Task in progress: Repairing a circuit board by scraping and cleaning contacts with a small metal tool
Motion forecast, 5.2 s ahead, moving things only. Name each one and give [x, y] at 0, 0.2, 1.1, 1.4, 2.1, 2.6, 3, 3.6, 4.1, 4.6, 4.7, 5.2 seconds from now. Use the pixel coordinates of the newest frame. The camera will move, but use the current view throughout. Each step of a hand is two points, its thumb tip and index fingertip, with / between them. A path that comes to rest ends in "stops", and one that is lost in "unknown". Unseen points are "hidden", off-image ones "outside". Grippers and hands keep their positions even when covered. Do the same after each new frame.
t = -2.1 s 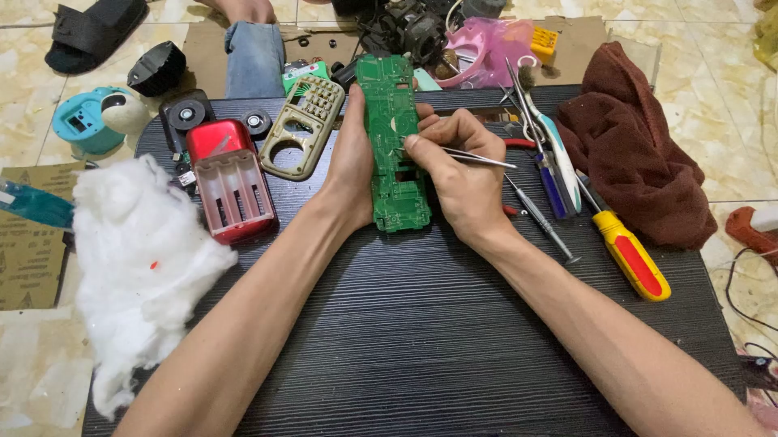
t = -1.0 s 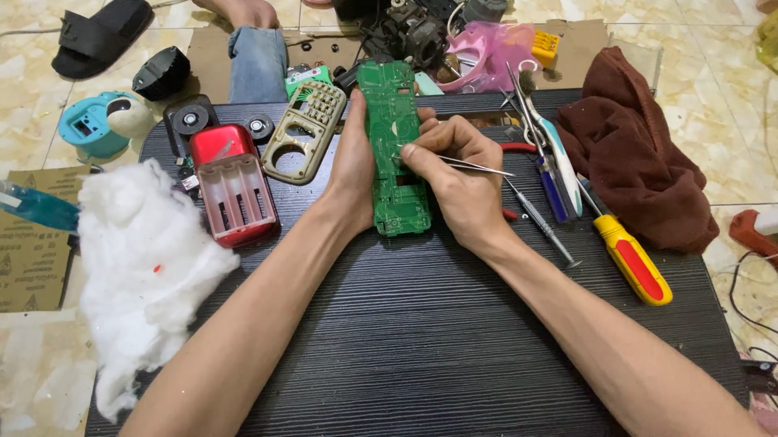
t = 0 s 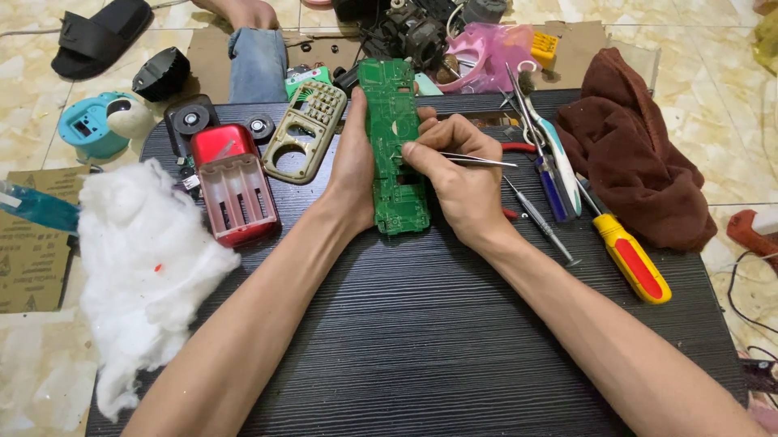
green circuit board: [393, 147] [395, 146] [390, 147] [392, 149] [386, 148] [385, 148] [382, 153] [382, 153] [394, 156] [404, 183] [404, 177] [403, 162]
metal tweezers: [468, 159] [470, 155] [465, 157] [463, 164] [453, 168] [456, 158] [450, 167] [449, 168] [477, 160] [504, 175] [500, 184] [485, 181]
left hand: [353, 89]/[427, 109] [355, 88]/[434, 109] [352, 90]/[431, 112] [355, 89]/[435, 113] [347, 89]/[424, 114] [344, 91]/[423, 114] [343, 91]/[421, 114] [344, 87]/[422, 111] [382, 89]/[403, 119] [413, 141]/[380, 94] [423, 169]/[380, 120] [429, 190]/[375, 149]
right hand: [409, 151]/[421, 157] [414, 146]/[428, 153] [409, 147]/[420, 153] [403, 156]/[415, 163] [393, 162]/[407, 170] [398, 150]/[408, 155] [387, 156]/[403, 166] [384, 160]/[397, 161] [422, 124]/[422, 130] [457, 142]/[442, 163] [456, 153]/[438, 163] [437, 161]/[426, 154]

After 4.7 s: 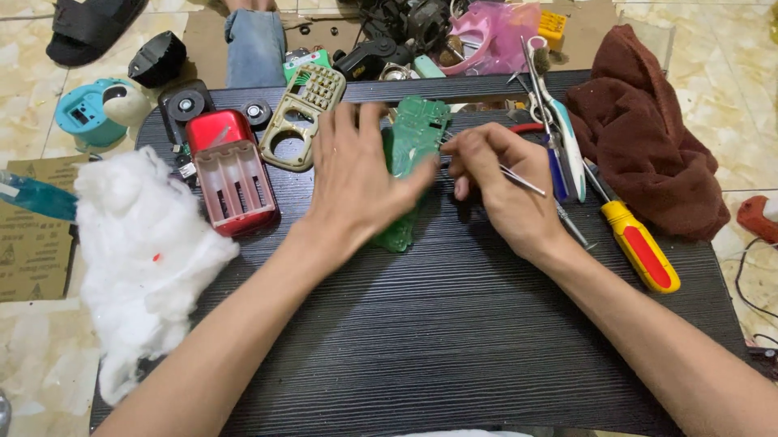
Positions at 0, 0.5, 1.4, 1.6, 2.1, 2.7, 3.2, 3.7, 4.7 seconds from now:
green circuit board: [408, 168] [407, 153] [413, 150] stops
metal tweezers: [508, 174] [492, 170] [477, 161] [479, 158] [481, 155] [491, 153] [483, 156] [486, 154] [472, 164]
left hand: [429, 159]/[384, 109] [434, 181]/[379, 139] [433, 180]/[394, 137] [429, 185]/[394, 141] [430, 184]/[393, 142] [428, 182]/[391, 143] [427, 181]/[390, 145] [425, 181]/[388, 145] [432, 181]/[392, 144]
right hand: [462, 141]/[444, 152] [442, 150]/[432, 143] [432, 156]/[427, 146] [431, 153]/[428, 144] [432, 152]/[432, 142] [441, 141]/[443, 138] [436, 149]/[437, 144] [438, 141]/[441, 136] [426, 152]/[427, 143]

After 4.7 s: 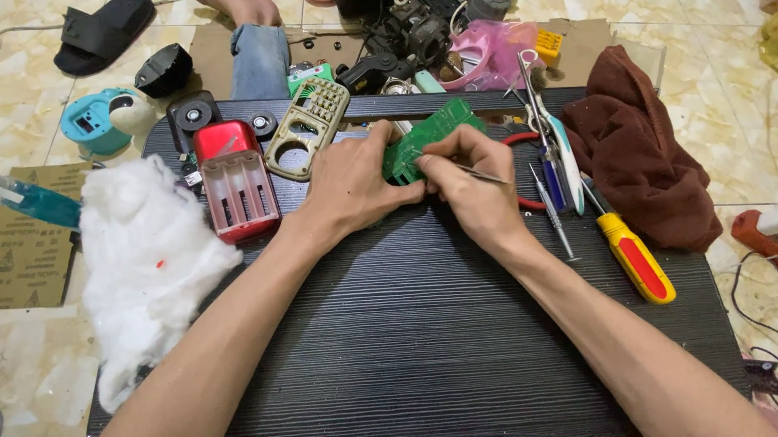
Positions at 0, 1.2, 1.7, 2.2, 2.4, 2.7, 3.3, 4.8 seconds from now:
green circuit board: [411, 153] [410, 133] [386, 106] [408, 125] [407, 122] [417, 131] [407, 136] [413, 142]
metal tweezers: [469, 170] [487, 200] [452, 219] [536, 186] stops
metal scissors: [534, 101] [534, 101] [534, 101] [534, 101] [530, 73] [528, 74] hidden hidden
left hand: [430, 186]/[391, 150] [370, 114]/[386, 130] [373, 114]/[370, 100] [400, 151]/[398, 119] [395, 155]/[400, 116] [399, 162]/[404, 117] [388, 162]/[386, 109] [415, 183]/[393, 122]
right hand: [424, 158]/[425, 150] [433, 155]/[431, 168] [450, 203]/[428, 194] [503, 131]/[512, 128] [518, 127]/[518, 121] [517, 126]/[513, 119] [464, 156]/[462, 152] [463, 152]/[446, 160]

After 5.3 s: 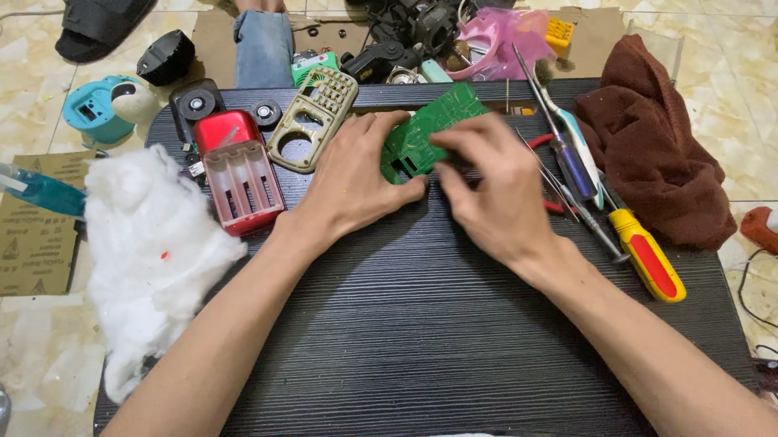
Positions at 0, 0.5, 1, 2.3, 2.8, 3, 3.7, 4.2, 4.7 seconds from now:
left hand: [421, 184]/[404, 118] [425, 181]/[398, 131] [424, 190]/[399, 139] stops
right hand: [441, 162]/[433, 144] [433, 157]/[419, 146] [418, 164]/[408, 165] [434, 153]/[426, 151] [425, 167]/[414, 168] [434, 157]/[425, 157] [434, 156]/[425, 154] [428, 165]/[417, 166] [421, 170]/[410, 170]

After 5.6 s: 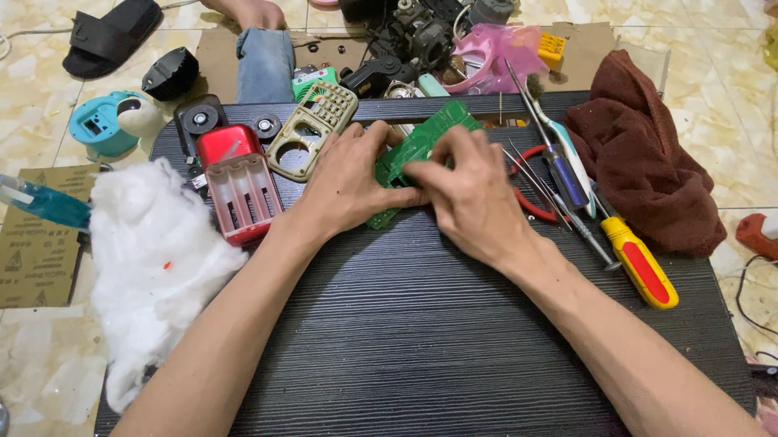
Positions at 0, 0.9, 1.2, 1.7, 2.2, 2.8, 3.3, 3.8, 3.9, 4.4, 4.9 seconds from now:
left hand: [425, 199]/[397, 147] [429, 201]/[396, 149] [421, 201]/[395, 147] [430, 198]/[397, 146] [430, 197]/[397, 146] [425, 199]/[399, 144] [387, 162]/[398, 146] [394, 144]/[408, 134] [394, 143]/[405, 135] [400, 139]/[397, 143] [405, 138]/[385, 152]
right hand: [420, 172]/[411, 173] [437, 160]/[427, 156] [419, 177]/[404, 176] [430, 166]/[412, 164] [438, 162]/[418, 157] [425, 173]/[403, 180] [422, 176]/[406, 170] [422, 169]/[419, 162] [414, 179]/[404, 174] [417, 178]/[409, 176] [411, 187]/[397, 180]

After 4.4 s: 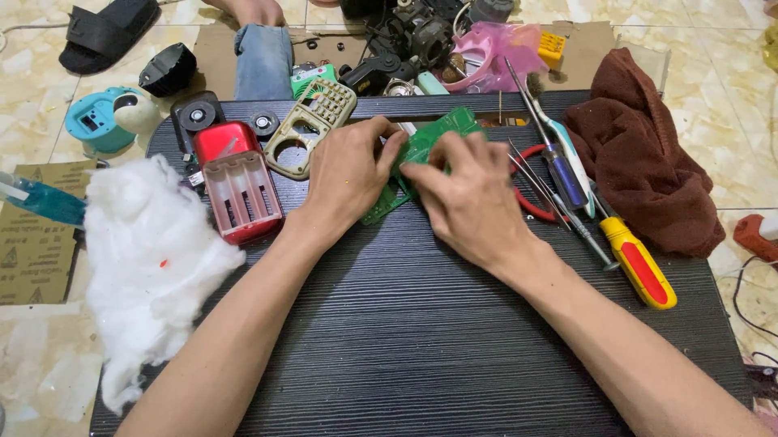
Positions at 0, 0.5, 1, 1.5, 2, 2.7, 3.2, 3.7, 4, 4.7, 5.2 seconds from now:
left hand: [399, 136]/[396, 140] [404, 135]/[383, 149] stops
right hand: [416, 175]/[408, 173] [410, 184]/[396, 178] [405, 191]/[394, 185] [407, 189]/[395, 183] [419, 182]/[407, 175] [421, 181]/[405, 176] [438, 171]/[426, 163] [443, 161]/[434, 154] [425, 172]/[411, 168] [423, 177]/[411, 172] [440, 166]/[430, 159]

